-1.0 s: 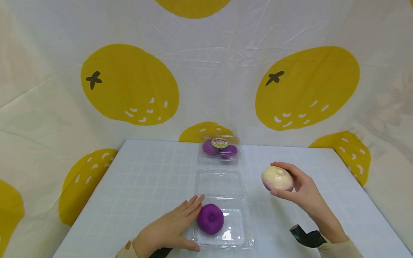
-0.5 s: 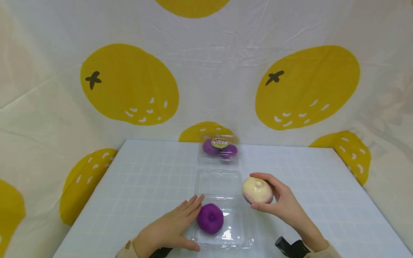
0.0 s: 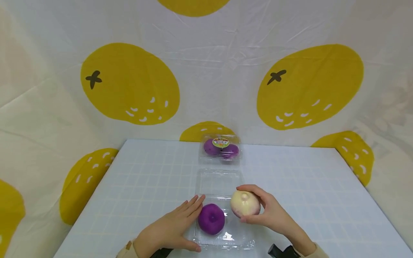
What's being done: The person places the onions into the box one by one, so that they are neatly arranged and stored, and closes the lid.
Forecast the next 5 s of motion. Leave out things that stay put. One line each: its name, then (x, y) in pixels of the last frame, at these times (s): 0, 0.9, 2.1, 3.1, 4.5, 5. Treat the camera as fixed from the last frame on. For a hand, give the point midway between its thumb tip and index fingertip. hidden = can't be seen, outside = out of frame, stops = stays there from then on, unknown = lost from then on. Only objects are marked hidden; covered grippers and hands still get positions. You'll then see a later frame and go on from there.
white onion with purple patch: (245, 204) (237, 227) stops
right hand: (239, 206) (228, 232) (251, 188) (246, 192) (252, 182) (260, 183)

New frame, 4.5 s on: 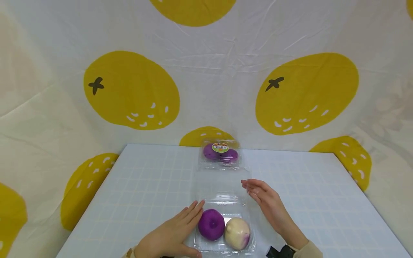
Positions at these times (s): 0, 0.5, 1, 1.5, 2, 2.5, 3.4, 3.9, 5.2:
white onion with purple patch: (237, 234) (237, 234) (237, 234) (237, 234) (237, 234) (237, 234) (236, 231) (236, 224) (234, 196)
clear plastic clamshell box without label: (223, 218) (223, 221) (224, 227) (223, 228) (223, 228) (224, 228) (223, 226) (223, 220) (222, 192)
left hand: (202, 235) (200, 232) (188, 218) (190, 237) (189, 252) (195, 257) (192, 256) (198, 248) (201, 213)
right hand: (251, 187) (258, 188) (262, 209) (253, 229) (252, 240) outside (256, 257) (251, 248) (247, 218)

